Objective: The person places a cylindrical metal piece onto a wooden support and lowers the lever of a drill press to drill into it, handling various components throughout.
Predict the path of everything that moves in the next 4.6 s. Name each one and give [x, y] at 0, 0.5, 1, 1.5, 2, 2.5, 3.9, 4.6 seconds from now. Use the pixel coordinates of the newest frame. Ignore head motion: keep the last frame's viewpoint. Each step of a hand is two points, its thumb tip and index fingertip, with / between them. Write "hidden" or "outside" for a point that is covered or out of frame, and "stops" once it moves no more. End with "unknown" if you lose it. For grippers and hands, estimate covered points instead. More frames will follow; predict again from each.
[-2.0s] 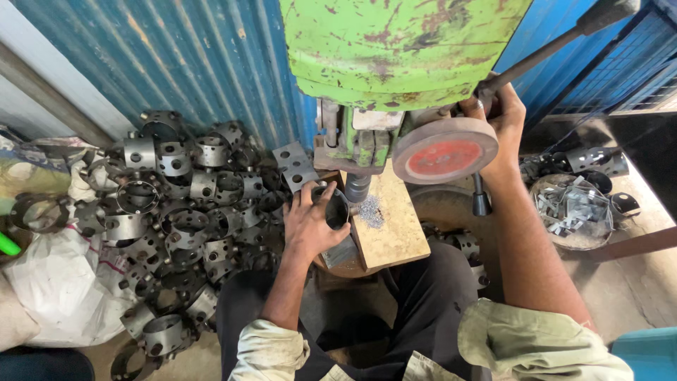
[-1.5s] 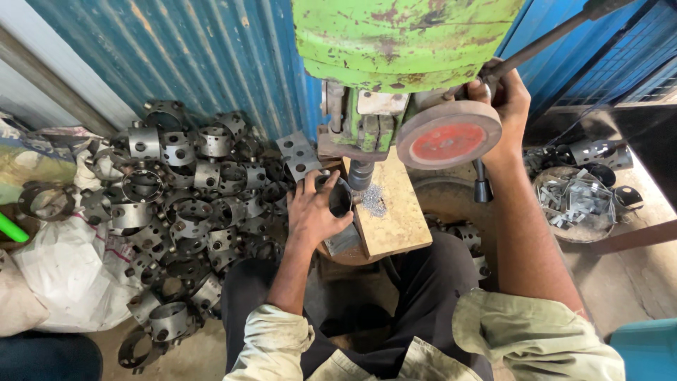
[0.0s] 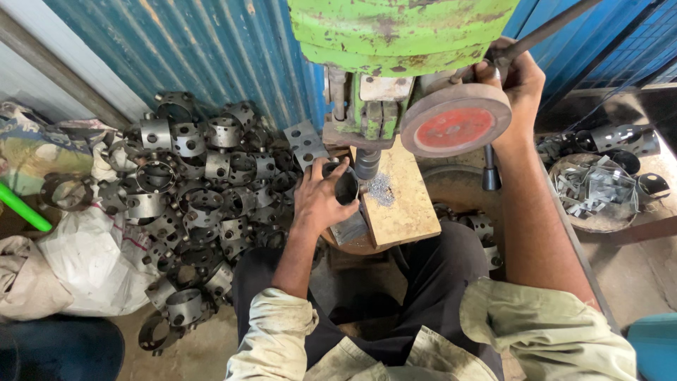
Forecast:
drill press feed lever: [499, 60] [498, 60] [497, 60] [486, 68] [490, 63] [495, 63] [500, 60] [504, 64]
left hand: [354, 206]/[346, 160] [354, 204]/[345, 158] [354, 203]/[344, 159] [362, 208]/[328, 167] [355, 211]/[349, 166] stops
right hand: [482, 60]/[484, 47] [485, 54]/[480, 52] [485, 57]/[482, 50] [477, 45]/[484, 63] [486, 53]/[487, 54] [486, 46]/[476, 53] [483, 65]/[489, 45] [487, 69]/[491, 56]

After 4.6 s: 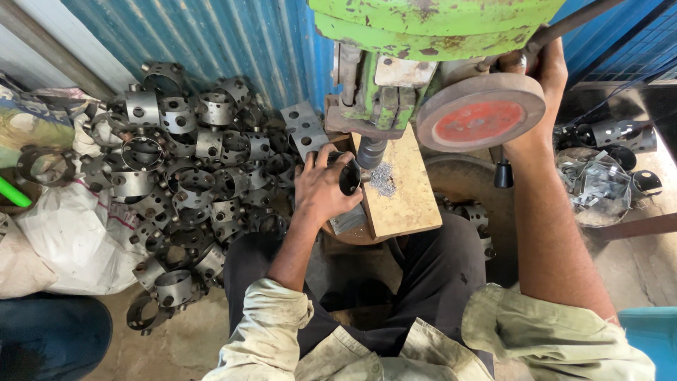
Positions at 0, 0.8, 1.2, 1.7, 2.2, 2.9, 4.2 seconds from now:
perforated steel ring with studs: [344, 176] [344, 174] [344, 174] [345, 173] [346, 174] [355, 185] hidden
drill press feed lever: [529, 47] [532, 43] [532, 44] [531, 45] [530, 46] [546, 58] [475, 56]
left hand: [356, 194]/[349, 155] [357, 192]/[349, 153] [357, 193]/[349, 154] [356, 192]/[336, 139] [359, 193]/[339, 146] [365, 206]/[344, 152] [427, 307]/[449, 288]
right hand: [509, 51]/[514, 36] [513, 46]/[514, 39] [514, 47]/[515, 36] [513, 46]/[515, 38] [514, 60]/[522, 35] [521, 35]/[516, 48] [478, 50]/[476, 35]

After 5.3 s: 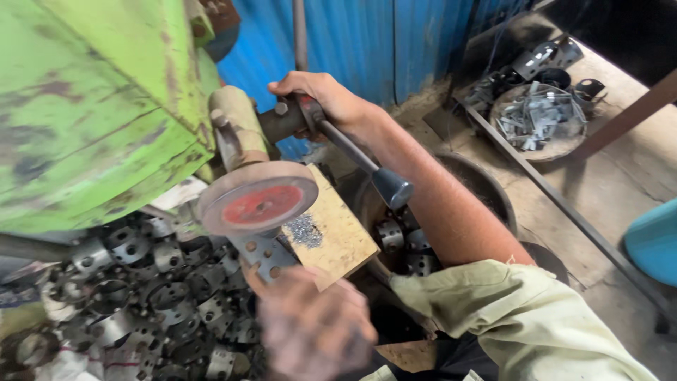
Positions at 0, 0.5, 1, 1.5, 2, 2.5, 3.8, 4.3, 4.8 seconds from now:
perforated steel ring with studs: [428, 224] [428, 224] [428, 224] [441, 226] [447, 227] [402, 265] [397, 272] [396, 310] [317, 337]
perforated steel ring with studs: [419, 240] [419, 240] [419, 240] [419, 240] [419, 240] hidden [419, 238] [412, 241] [361, 205]
drill press feed lever: [305, 113] [290, 122] [304, 125] [297, 111] stops
left hand: [374, 303]/[353, 284] [293, 161]/[201, 139] [314, 215]/[320, 164] [424, 330]/[434, 309] [408, 305]/[407, 282] [395, 281]/[395, 239] [388, 280]/[392, 250] [382, 326]/[392, 284] [306, 357]/[287, 313]
right hand: [278, 83]/[283, 106] [312, 146]/[317, 182] [347, 208]/[334, 182] [420, 217]/[434, 197] [426, 230]/[429, 224] [403, 250]/[400, 247] [422, 232]/[423, 229] [433, 269]/[431, 213] [386, 185]/[382, 197]

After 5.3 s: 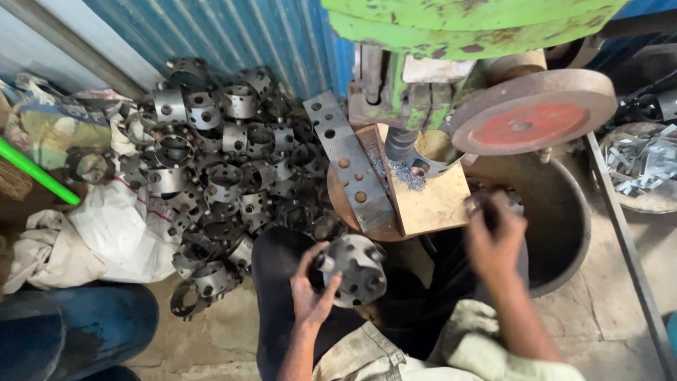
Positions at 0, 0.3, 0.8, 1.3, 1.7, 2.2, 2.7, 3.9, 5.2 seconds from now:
perforated steel ring with studs: [351, 271] [354, 226] [373, 195] [379, 188] [381, 187] [378, 185] stops
drill press feed lever: [584, 40] [584, 40] [584, 40] [584, 40] [600, 33] [610, 23] [588, 33] [590, 30] [593, 34]
left hand: [340, 272]/[326, 244] [334, 223]/[318, 208] [371, 177]/[330, 148] [391, 214]/[387, 164] [391, 209]/[390, 160] [393, 207]/[387, 161] [393, 201]/[384, 156] [394, 200]/[383, 152] [390, 202]/[366, 143]
right hand: [471, 204]/[469, 200] [405, 274]/[405, 260] [539, 250]/[551, 233] [565, 85]/outside [617, 80]/outside [603, 5]/outside [575, 147]/[590, 86] [547, 78]/[592, 11] [538, 76]/[571, 25]

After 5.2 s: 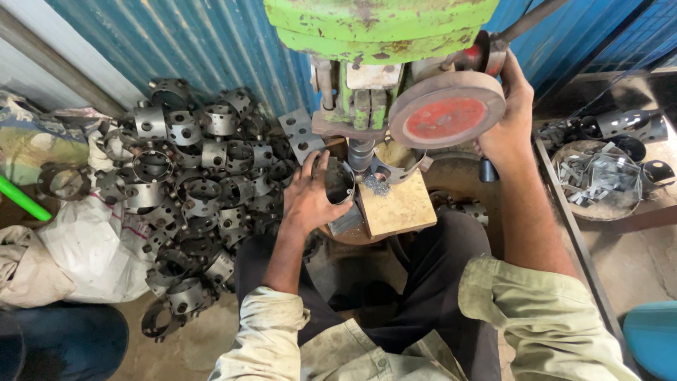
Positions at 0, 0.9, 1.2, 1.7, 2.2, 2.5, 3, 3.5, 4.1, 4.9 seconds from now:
perforated steel ring with studs: [335, 183] [334, 183] [333, 184] [334, 183] [334, 183] [334, 183] [332, 182] [324, 183] [324, 183] [323, 195]
perforated steel ring with studs: [398, 160] [398, 160] [398, 160] [398, 160] [398, 160] [398, 160] [398, 160] [391, 155] [383, 146] [384, 148]
drill press feed lever: [495, 53] [493, 52] [493, 52] [493, 52] [492, 52] [492, 53] [481, 53] [482, 49] [483, 49] [482, 57]
left hand: [347, 204]/[324, 150] [347, 200]/[321, 151] [347, 202]/[323, 151] [345, 205]/[325, 151] [346, 205]/[326, 149] [347, 204]/[326, 151] [345, 203]/[323, 149] [432, 217]/[409, 169] [441, 185]/[411, 147] [343, 217]/[307, 163]
right hand: [457, 87]/[480, 45] [465, 80]/[475, 52] [469, 76]/[476, 50] [478, 68]/[474, 50] [478, 68]/[468, 64] [469, 84]/[469, 77] [466, 103]/[469, 107] [503, 87]/[505, 100] [496, 82]/[510, 92] [495, 85]/[505, 95]

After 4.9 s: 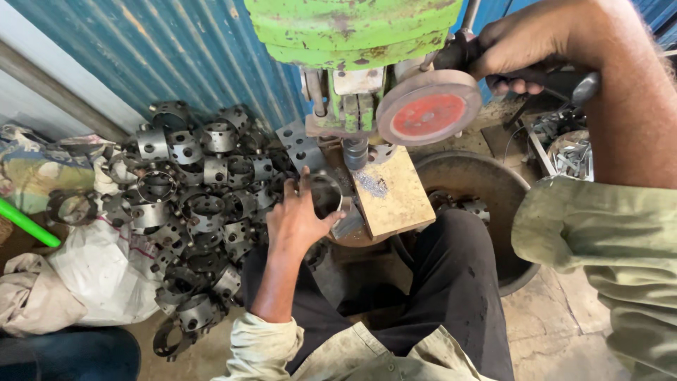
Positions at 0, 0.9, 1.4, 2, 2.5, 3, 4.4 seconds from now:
perforated steel ring with studs: [320, 198] [324, 193] [328, 185] [330, 187] stops
drill press feed lever: [464, 53] [468, 44] [478, 48] [485, 47] [482, 49] [485, 52] [479, 54]
left hand: [341, 218]/[302, 168] [343, 208]/[318, 157] [342, 203]/[327, 154] [342, 205]/[329, 155] [342, 204]/[329, 155] [345, 204]/[332, 155] [348, 208]/[335, 158]
right hand: [479, 79]/[490, 89] [491, 77]/[491, 77] [498, 90]/[492, 92] [476, 96]/[480, 61] [448, 100]/[453, 76] [456, 98]/[461, 67] [460, 95]/[462, 64]

